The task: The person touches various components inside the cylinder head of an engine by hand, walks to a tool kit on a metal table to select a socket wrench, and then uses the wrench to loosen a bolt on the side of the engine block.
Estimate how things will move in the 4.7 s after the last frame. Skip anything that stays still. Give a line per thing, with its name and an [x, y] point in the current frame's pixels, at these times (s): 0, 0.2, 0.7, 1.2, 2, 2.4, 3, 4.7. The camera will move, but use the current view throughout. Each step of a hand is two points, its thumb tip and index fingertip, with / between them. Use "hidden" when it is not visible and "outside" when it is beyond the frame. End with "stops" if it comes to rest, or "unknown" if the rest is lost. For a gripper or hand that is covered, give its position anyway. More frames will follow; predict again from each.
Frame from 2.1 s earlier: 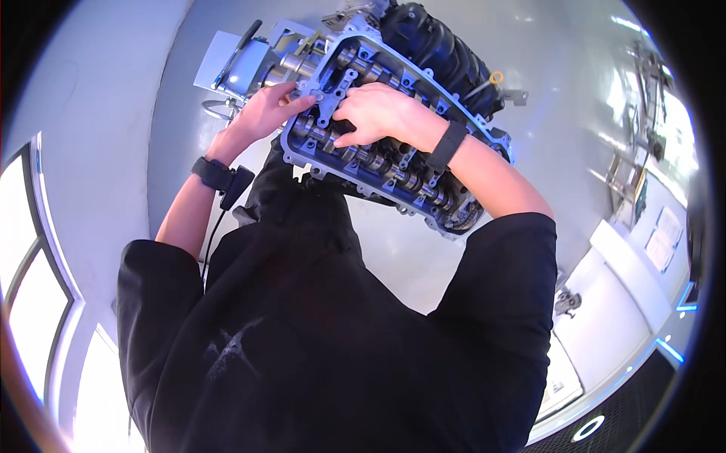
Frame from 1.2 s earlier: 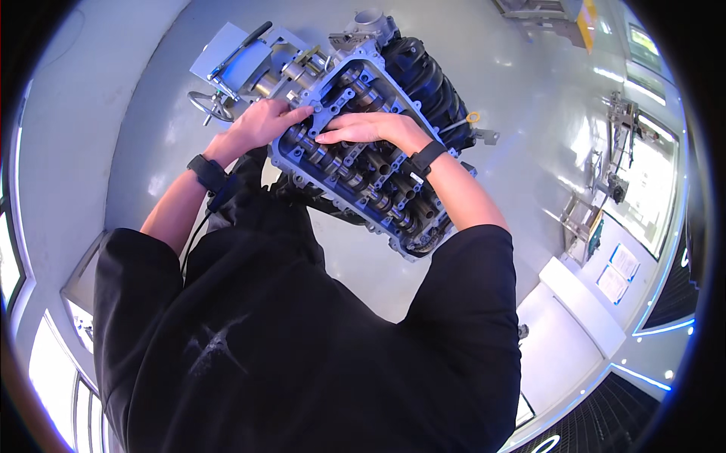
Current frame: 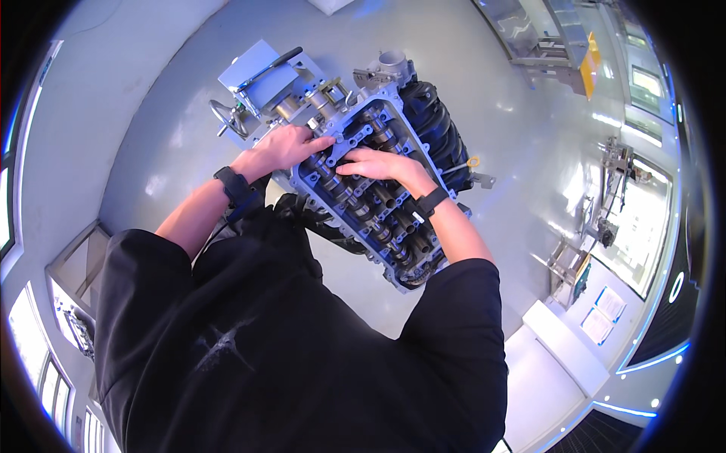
left hand: [328, 141]/[302, 149] [327, 141]/[303, 148] [328, 139]/[303, 148] [326, 138]/[300, 149] [318, 132]/[292, 143] [314, 132]/[288, 146] [316, 138]/[304, 149] [324, 139]/[298, 149]
right hand: [340, 169]/[333, 162] [340, 169]/[333, 164] [338, 169]/[333, 162] [336, 170]/[333, 162] [331, 154]/[324, 157] [343, 151]/[345, 165] [366, 197]/[372, 183] [338, 148]/[332, 160]

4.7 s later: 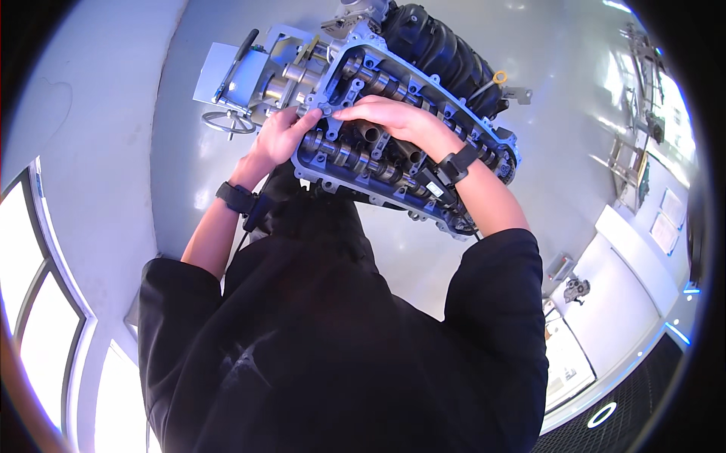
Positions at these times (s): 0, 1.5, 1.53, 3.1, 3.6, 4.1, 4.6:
left hand: [316, 112]/[298, 131] [310, 114]/[307, 104] [308, 115]/[304, 105] [319, 124]/[317, 108] [324, 137]/[315, 113] [338, 126]/[321, 112] [327, 123]/[328, 116]
right hand: [334, 117]/[336, 130] [314, 141]/[330, 133] [311, 142]/[328, 133] [321, 162]/[334, 156] [343, 208]/[350, 196] [333, 173]/[340, 157] [346, 175]/[340, 162]

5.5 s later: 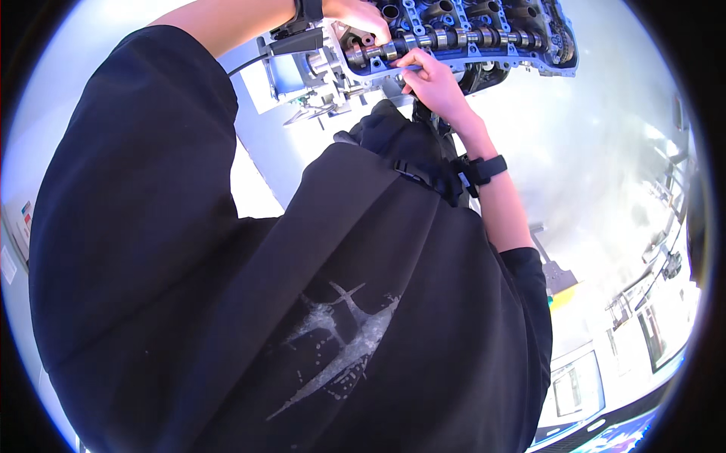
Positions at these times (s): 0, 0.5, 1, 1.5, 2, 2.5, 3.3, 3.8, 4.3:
left hand: [380, 43]/[363, 43] [369, 51]/[358, 45] [364, 57]/[357, 48] [367, 58]/[348, 54] [362, 54]/[349, 54] [358, 41]/[359, 28] [315, 9]/[311, 32] [293, 18]/[287, 34] [294, 64]/[298, 63]
right hand: [403, 72]/[400, 68] [454, 74]/[446, 65] [468, 79]/[458, 74] [482, 74]/[476, 71] [474, 91]/[468, 88] [468, 100]/[463, 96] [560, 64]/[558, 67] [551, 59]/[546, 57] [467, 188]/[463, 191]

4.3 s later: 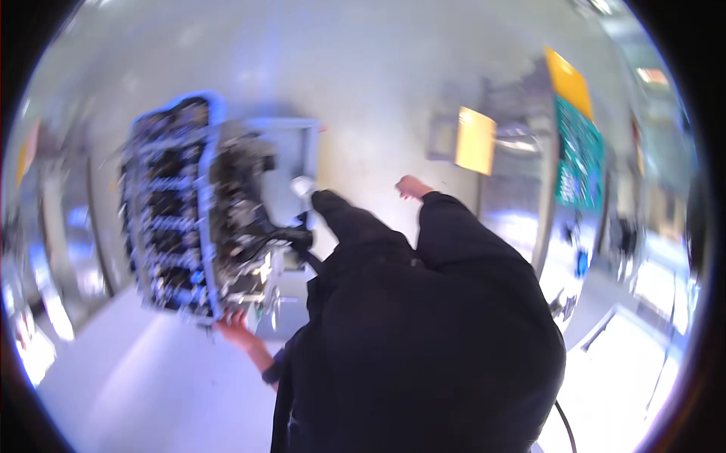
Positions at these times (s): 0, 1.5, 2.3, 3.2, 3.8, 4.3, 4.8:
left hand: [213, 323]/[219, 313] [452, 201]/[445, 202] [553, 167]/[553, 160] [555, 176]/[559, 165] [402, 252]/[398, 251] [338, 304]/[327, 304] [245, 309]/[229, 309]
right hand: [398, 188]/[400, 193] [475, 279]/[472, 278] [560, 238]/[558, 236] [548, 223]/[556, 216] [509, 177]/[509, 169] [455, 170]/[453, 175] [348, 168]/[345, 168]

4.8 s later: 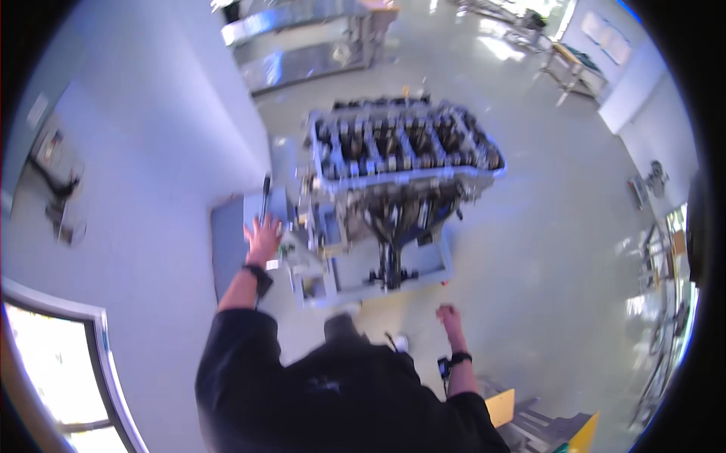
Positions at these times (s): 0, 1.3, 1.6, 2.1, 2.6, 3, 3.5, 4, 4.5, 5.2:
black-handled ratchet wrench with extension: [265, 199] hidden outside outside outside outside outside outside [564, 427] [570, 436]
left hand: [278, 237]/[277, 218] [382, 440]/[381, 434] outside outside outside outside outside outside [575, 445]/[577, 439] [575, 451]/[576, 447]
right hand: [441, 306]/[438, 305] [398, 437]/[390, 432] outside outside outside outside outside outside outside outside

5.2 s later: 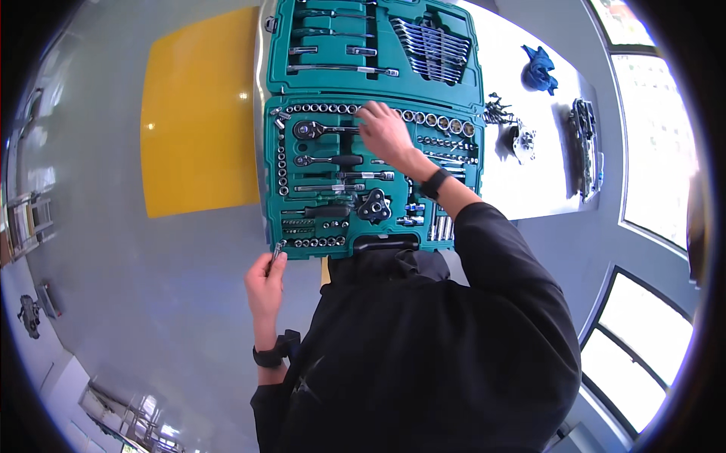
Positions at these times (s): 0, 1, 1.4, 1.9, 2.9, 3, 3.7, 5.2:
black-handled ratchet wrench with extension: [275, 258] [309, 255] [332, 283] [360, 307] hidden hidden [209, 401] [227, 375]
large chrome socket: hidden hidden hidden [376, 150] [220, 355] [221, 359] [193, 395] [191, 324]
left hand: [282, 255]/[283, 267] [316, 251]/[314, 266] [341, 278]/[342, 293] [365, 301]/[368, 315] [229, 371]/[235, 364] [225, 377]/[231, 369] [208, 410]/[210, 399] [216, 367]/[218, 364]
right hand: [363, 125]/[360, 115] [386, 122]/[389, 116] [385, 117]/[388, 111] [379, 162]/[372, 155] [226, 360]/[225, 355] [227, 364]/[227, 359] [198, 398]/[200, 394] [187, 328]/[193, 323]

